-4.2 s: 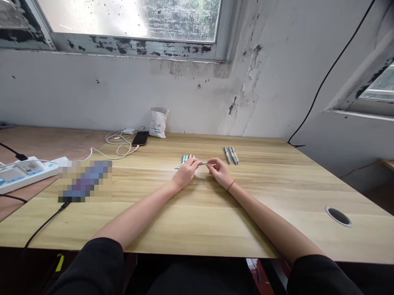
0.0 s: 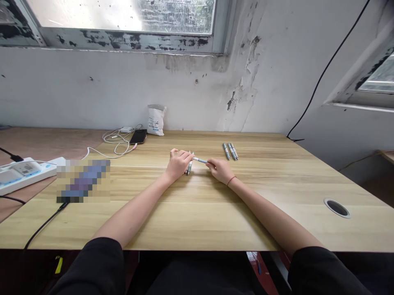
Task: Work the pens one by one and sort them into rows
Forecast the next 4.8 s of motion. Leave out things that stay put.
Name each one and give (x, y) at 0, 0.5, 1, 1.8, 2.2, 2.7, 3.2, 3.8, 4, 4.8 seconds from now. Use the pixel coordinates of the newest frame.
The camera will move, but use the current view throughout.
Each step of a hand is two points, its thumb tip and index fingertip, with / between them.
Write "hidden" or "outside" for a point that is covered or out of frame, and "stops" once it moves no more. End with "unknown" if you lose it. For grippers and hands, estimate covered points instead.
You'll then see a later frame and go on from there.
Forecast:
light blue and white pen: (199, 160) (232, 140) (239, 151) (234, 150) stops
green and white pen: (190, 166) (190, 166) (190, 166) (190, 166) (191, 163) (196, 164) (198, 162) (198, 164) (198, 164) (197, 167)
left hand: (191, 159)/(194, 158) (186, 150)/(189, 143) (187, 157)/(187, 153) (192, 169)/(191, 156) (188, 163)/(193, 156) (191, 166)/(193, 160) (193, 164)/(198, 156) (194, 167)/(195, 165) (195, 167)/(196, 165) (199, 166)/(197, 171)
right hand: (207, 164)/(206, 167) (234, 148)/(234, 149) (240, 156)/(240, 158) (234, 153)/(233, 151) (188, 177)/(187, 168) (197, 173)/(195, 173) (203, 164)/(199, 162) (206, 164)/(203, 167) (206, 164)/(204, 167) (208, 166)/(206, 168)

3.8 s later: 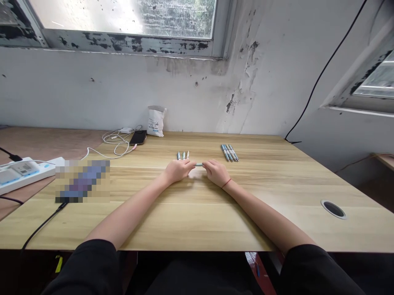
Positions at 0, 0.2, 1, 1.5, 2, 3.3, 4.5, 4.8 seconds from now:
green and white pen: (197, 165) (197, 165) (196, 168) (196, 167) (196, 167) (195, 167) (187, 164) (187, 167)
left hand: (193, 168)/(194, 166) (194, 168)/(195, 166) (199, 166)/(196, 172) (198, 168)/(198, 165) (200, 167)/(199, 173) (199, 166)/(199, 169) (191, 167)/(199, 164) (194, 169)/(200, 164)

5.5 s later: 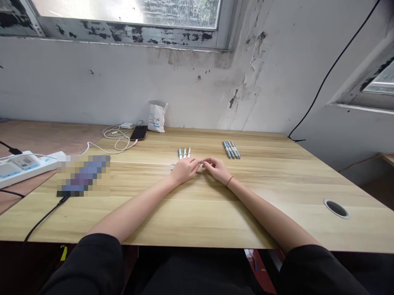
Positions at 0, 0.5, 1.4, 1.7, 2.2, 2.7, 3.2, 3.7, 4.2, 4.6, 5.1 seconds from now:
right hand: (204, 163)/(202, 163) (204, 163)/(204, 162) (209, 159)/(207, 161) (205, 161)/(205, 163) (205, 162)/(203, 161) (208, 158)/(208, 158) (205, 161)/(205, 160) (206, 161)/(205, 166) (206, 163)/(205, 162) (207, 163)/(205, 162) (207, 165)/(205, 167)

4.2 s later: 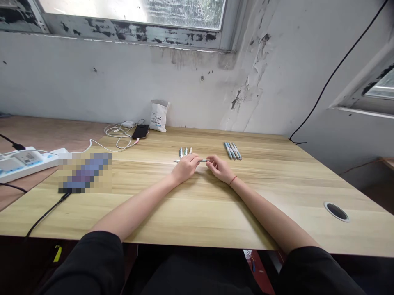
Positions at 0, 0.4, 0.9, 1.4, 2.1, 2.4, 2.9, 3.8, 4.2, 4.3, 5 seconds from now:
green and white pen: (191, 161) (191, 160) (192, 161) (193, 159) (242, 150) stops
cream white pen: (190, 151) (190, 151) (190, 151) (190, 151) (190, 151) (190, 151) (191, 154) (194, 152) (200, 149) (199, 149) (190, 164)
left hand: (199, 163)/(203, 161) (199, 163)/(203, 161) (198, 164)/(203, 161) (196, 163)/(203, 161) (189, 158)/(190, 156) (191, 158)/(191, 157) (194, 162)/(193, 159) (191, 160)/(193, 159) (199, 161)/(204, 156) (200, 161)/(205, 154) (201, 166)/(201, 165)
right hand: (207, 163)/(206, 162) (208, 164)/(206, 162) (208, 165)/(206, 167) (205, 165)/(203, 166) (247, 155)/(247, 157) (245, 154)/(244, 157) (243, 155)/(242, 157) (240, 152)/(238, 152) (197, 170)/(196, 174) (199, 167)/(197, 172) (205, 165)/(205, 169)

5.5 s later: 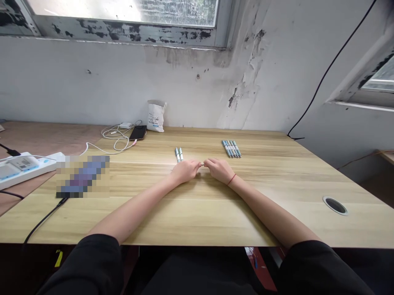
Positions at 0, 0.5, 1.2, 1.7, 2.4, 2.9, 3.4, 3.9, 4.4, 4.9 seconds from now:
left hand: (200, 165)/(200, 169) (200, 164)/(202, 164) (201, 164)/(202, 163) (198, 164)/(201, 160) (196, 163)/(201, 160) (197, 164)/(204, 159) (194, 160)/(200, 155) (198, 160)/(200, 156) stops
right hand: (207, 165)/(206, 168) (207, 163)/(205, 167) (207, 161)/(204, 163) (202, 163)/(202, 160) (205, 162)/(203, 162) (206, 159)/(205, 159) (208, 158)/(208, 157) (212, 154)/(211, 155) (210, 156)/(210, 154) (208, 157)/(208, 156)

